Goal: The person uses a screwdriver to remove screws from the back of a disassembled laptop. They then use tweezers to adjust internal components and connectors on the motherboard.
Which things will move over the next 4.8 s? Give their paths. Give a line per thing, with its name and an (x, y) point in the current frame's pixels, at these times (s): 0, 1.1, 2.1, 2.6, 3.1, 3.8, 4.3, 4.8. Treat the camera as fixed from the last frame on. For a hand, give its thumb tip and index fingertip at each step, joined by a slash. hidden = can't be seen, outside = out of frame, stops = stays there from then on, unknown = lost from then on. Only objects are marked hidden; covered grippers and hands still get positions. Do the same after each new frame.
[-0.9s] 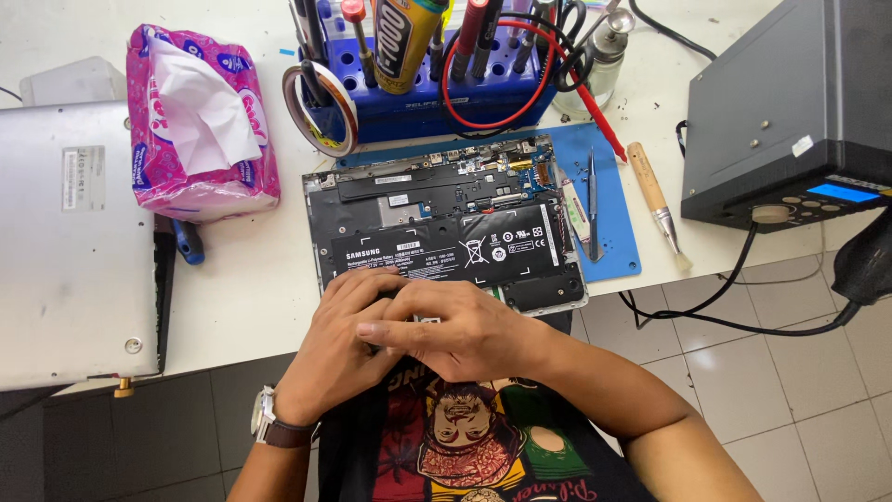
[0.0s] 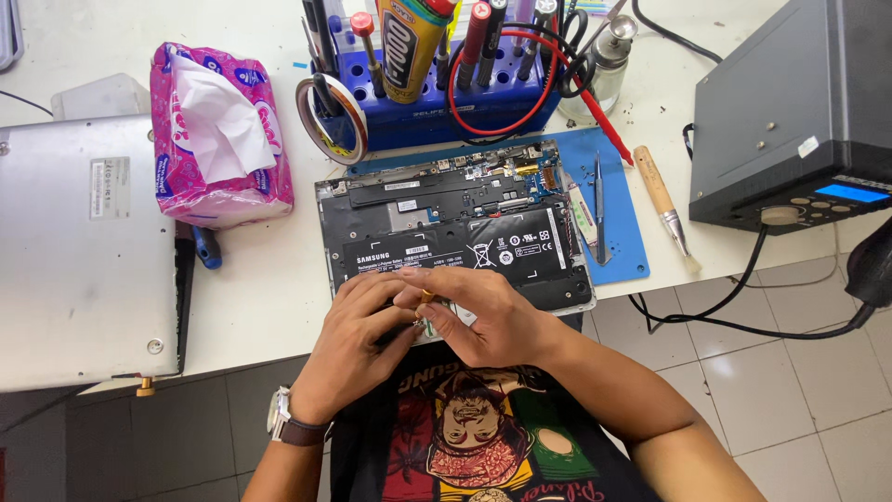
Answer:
gold precision screwdriver: (425, 298) (721, 136) (647, 179) (639, 190) (637, 188) (643, 194) stops
left hand: (420, 324)/(418, 318) (580, 171)/(575, 170) (484, 201)/(482, 206) (478, 206)/(477, 210) (500, 202)/(497, 205) (516, 210)/(510, 203) (500, 196)/(498, 196) (442, 223)/(442, 216)
right hand: (427, 310)/(406, 274) (656, 149)/(674, 112) (626, 185)/(633, 156) (621, 192)/(624, 159) (622, 197)/(626, 164) (538, 207)/(532, 199) (530, 191)/(528, 190) (524, 212)/(522, 208)

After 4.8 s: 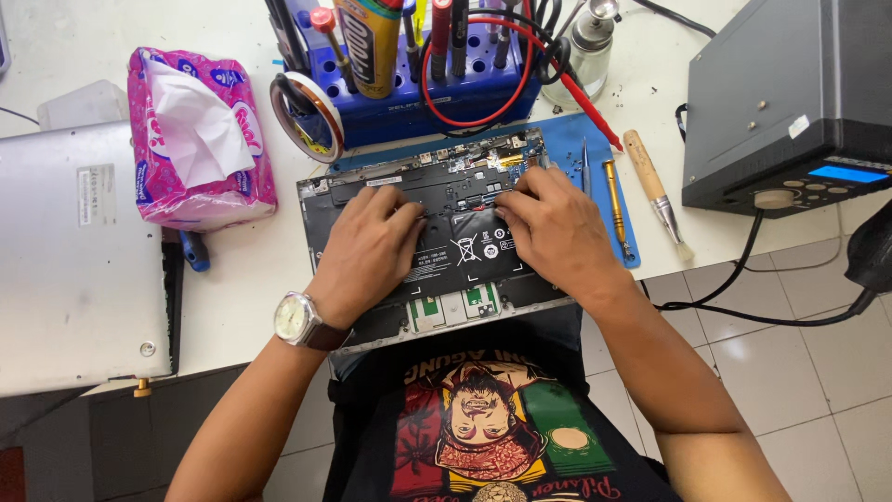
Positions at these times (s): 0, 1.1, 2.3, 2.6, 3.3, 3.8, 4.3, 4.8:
dark metal tweezers: (585, 172) (587, 158) (488, 200) (487, 201) (495, 183) (501, 197) (487, 198) (507, 195)
left hand: (420, 222)/(420, 215) (469, 229)/(464, 223) (479, 258)/(471, 221) (477, 256)/(470, 223) (466, 216)/(457, 192) (454, 214)/(452, 215) (447, 221)/(450, 220) (456, 212)/(456, 204)
right hand: (504, 207)/(502, 204) (579, 172)/(593, 146) (510, 211)/(507, 201) (512, 208)/(510, 203) (516, 189)/(511, 177) (510, 207)/(506, 184) (500, 215)/(496, 193) (512, 232)/(529, 195)

